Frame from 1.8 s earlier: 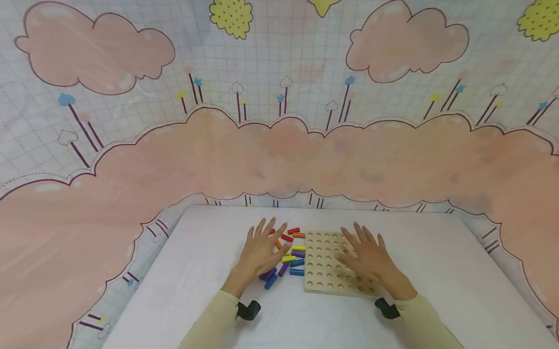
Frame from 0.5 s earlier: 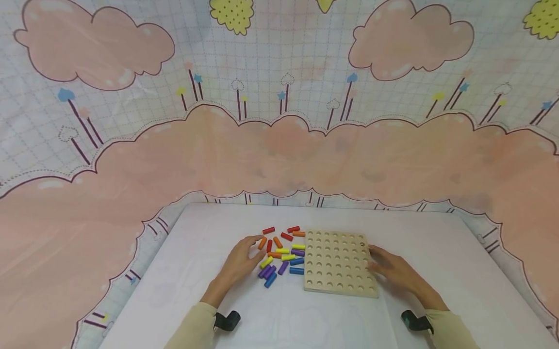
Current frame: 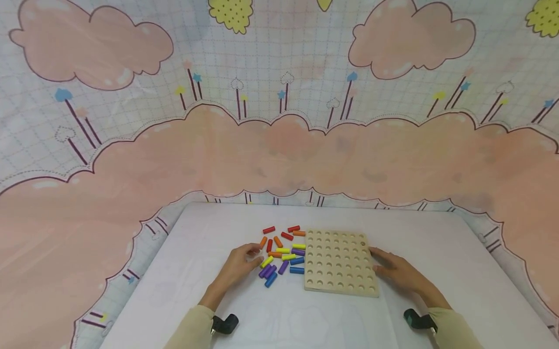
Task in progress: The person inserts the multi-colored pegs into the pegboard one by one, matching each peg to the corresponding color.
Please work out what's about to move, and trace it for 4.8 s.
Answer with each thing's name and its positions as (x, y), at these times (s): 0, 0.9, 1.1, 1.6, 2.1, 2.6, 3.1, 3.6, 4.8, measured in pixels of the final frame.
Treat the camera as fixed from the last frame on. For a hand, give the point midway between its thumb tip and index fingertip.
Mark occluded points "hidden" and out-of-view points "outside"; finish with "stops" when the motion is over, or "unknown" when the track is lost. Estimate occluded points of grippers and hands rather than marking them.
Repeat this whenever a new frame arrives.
yellow peg: (266, 262) (267, 262) (268, 262) (264, 260) (260, 259) (264, 249) (283, 241) (301, 233) (332, 228)
left hand: (257, 253) (259, 261) (260, 262) (256, 261) (255, 260) (261, 250) (279, 241) (296, 233) (327, 230)

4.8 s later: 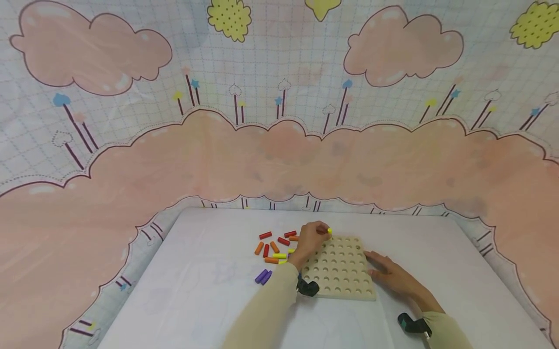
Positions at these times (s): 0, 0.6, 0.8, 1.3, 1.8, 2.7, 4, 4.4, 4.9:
yellow peg: (279, 256) (279, 256) (279, 256) (279, 256) (279, 256) (279, 256) (278, 249) (279, 243) (286, 234)
left hand: (324, 233) (326, 234) (326, 235) (319, 230) (302, 227) (274, 249) (275, 250) (276, 242) (283, 233)

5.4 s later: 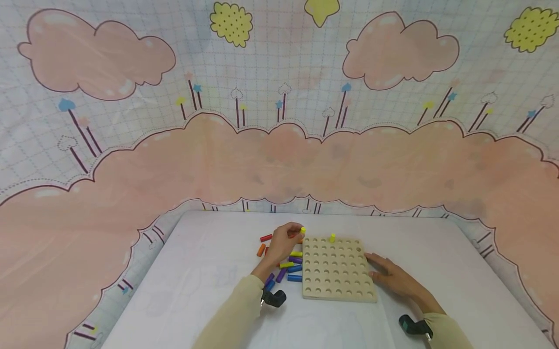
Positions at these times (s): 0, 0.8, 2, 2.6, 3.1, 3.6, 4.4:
yellow peg: (302, 231) (318, 229) (324, 233) stops
left hand: (298, 231) (313, 230) (319, 233) (320, 235) (316, 232) (308, 228) (285, 253)

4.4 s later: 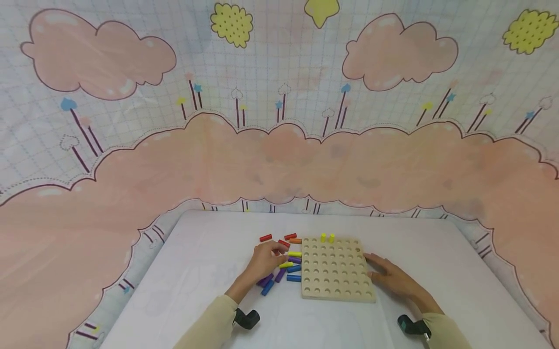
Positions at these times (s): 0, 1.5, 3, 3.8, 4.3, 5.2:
yellow peg: (286, 265) (288, 256) (299, 230) (313, 230) stops
left hand: (283, 253) (282, 255) (294, 231) (309, 231) stops

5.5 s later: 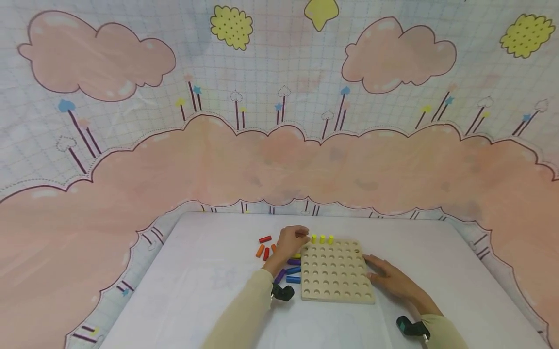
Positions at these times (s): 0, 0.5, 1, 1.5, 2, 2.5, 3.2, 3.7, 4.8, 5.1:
yellow peg: (297, 256) (297, 256) (297, 256) (297, 256) (295, 254) (293, 254) (285, 246) (286, 243) (299, 226) (303, 229)
left hand: (303, 235) (290, 234) (285, 246) (284, 252) (284, 253) (282, 251) (278, 241) (280, 239) (295, 227) (298, 229)

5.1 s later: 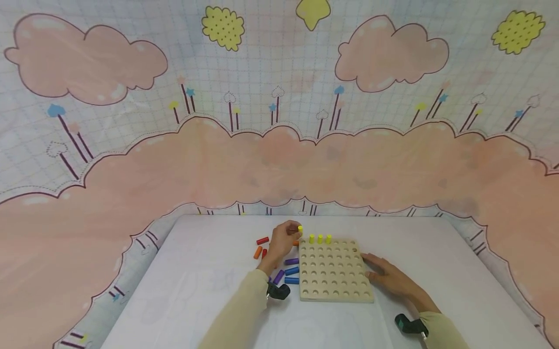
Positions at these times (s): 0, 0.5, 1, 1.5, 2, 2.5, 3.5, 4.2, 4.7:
left hand: (296, 230) (298, 234) (298, 236) (298, 238) (292, 232) (272, 233) (250, 248) (253, 253) (249, 249)

